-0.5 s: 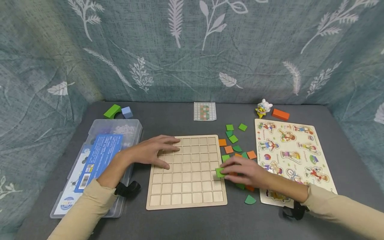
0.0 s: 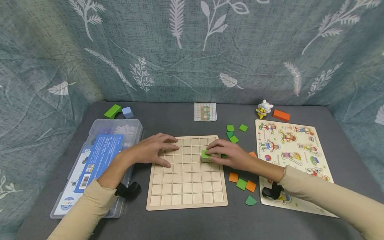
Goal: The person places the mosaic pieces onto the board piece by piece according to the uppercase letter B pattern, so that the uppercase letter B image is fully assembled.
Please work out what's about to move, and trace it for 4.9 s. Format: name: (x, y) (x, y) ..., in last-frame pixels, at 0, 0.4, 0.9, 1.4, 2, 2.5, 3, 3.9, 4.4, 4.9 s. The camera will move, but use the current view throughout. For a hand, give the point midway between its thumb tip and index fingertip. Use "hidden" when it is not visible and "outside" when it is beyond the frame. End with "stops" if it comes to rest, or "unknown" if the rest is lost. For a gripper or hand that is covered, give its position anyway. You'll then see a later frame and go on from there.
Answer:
light green square tile: (206, 154) (194, 151) (188, 151) stops
left hand: (169, 156) (168, 157) (166, 152) (165, 151) (165, 149) stops
right hand: (200, 156) (189, 153) (182, 152) (181, 151) (180, 151) (180, 152) (212, 137) (245, 156) (244, 158) (241, 155)

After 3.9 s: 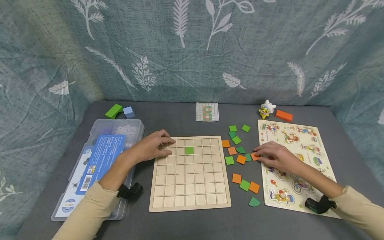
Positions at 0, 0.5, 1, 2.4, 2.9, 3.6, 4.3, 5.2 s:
pale orange square tile: (255, 157) (255, 156) (253, 153) (180, 151) stops
right hand: (247, 157) (247, 159) (244, 156) (172, 153) (210, 137) (226, 138) stops

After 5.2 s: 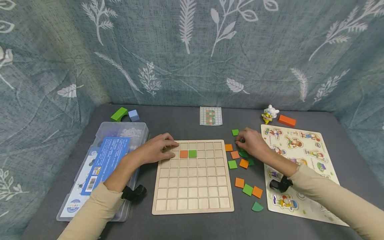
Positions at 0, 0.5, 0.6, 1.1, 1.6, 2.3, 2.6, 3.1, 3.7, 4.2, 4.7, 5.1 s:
dark green quarter-circle tile: (238, 139) (239, 140) (237, 140) (203, 153) stops
orange square tile: (244, 163) (244, 163) (244, 163) (244, 163) (244, 163) (244, 163) (244, 163) (244, 163) (244, 163) (219, 163) (202, 162) (201, 162)
right hand: (228, 142) (227, 142) (224, 143) (194, 155) (192, 157) (228, 161) (237, 167) (235, 166) (235, 166) (211, 165) (194, 163) (194, 163)

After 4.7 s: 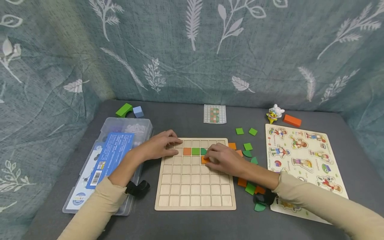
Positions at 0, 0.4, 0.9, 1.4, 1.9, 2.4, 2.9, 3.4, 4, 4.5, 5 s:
dark green quarter-circle tile: (254, 161) (254, 161) (254, 161) (254, 161) (254, 161) (254, 161) (254, 162) (251, 162) (250, 162) (213, 166) (205, 168)
right hand: (197, 161) (197, 161) (200, 162) (241, 162) (243, 162) (243, 162) (244, 164) (242, 162) (241, 163) (204, 164) (197, 168)

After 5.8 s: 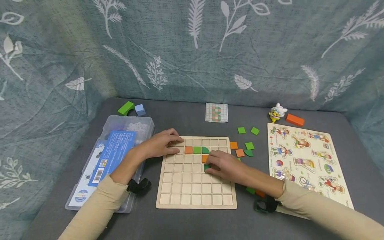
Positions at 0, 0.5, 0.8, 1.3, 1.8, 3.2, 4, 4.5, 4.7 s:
light green square tile: (255, 131) (255, 131) (255, 131) (255, 131) (255, 130) (199, 166) stops
right hand: (198, 169) (197, 169) (201, 164) (245, 131) (245, 132) (192, 166) (188, 170) (188, 170) (199, 152)

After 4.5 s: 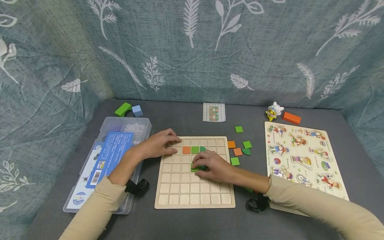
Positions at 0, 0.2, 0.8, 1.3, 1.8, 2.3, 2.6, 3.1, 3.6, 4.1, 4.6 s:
light green square tile: (239, 129) (239, 129) (239, 129) (239, 129) (237, 127) (191, 159) (186, 159) stops
right hand: (186, 170) (197, 152) (231, 128) (229, 129) (225, 129) (182, 159) (177, 160) (177, 160) (177, 161) (193, 158) (229, 155)

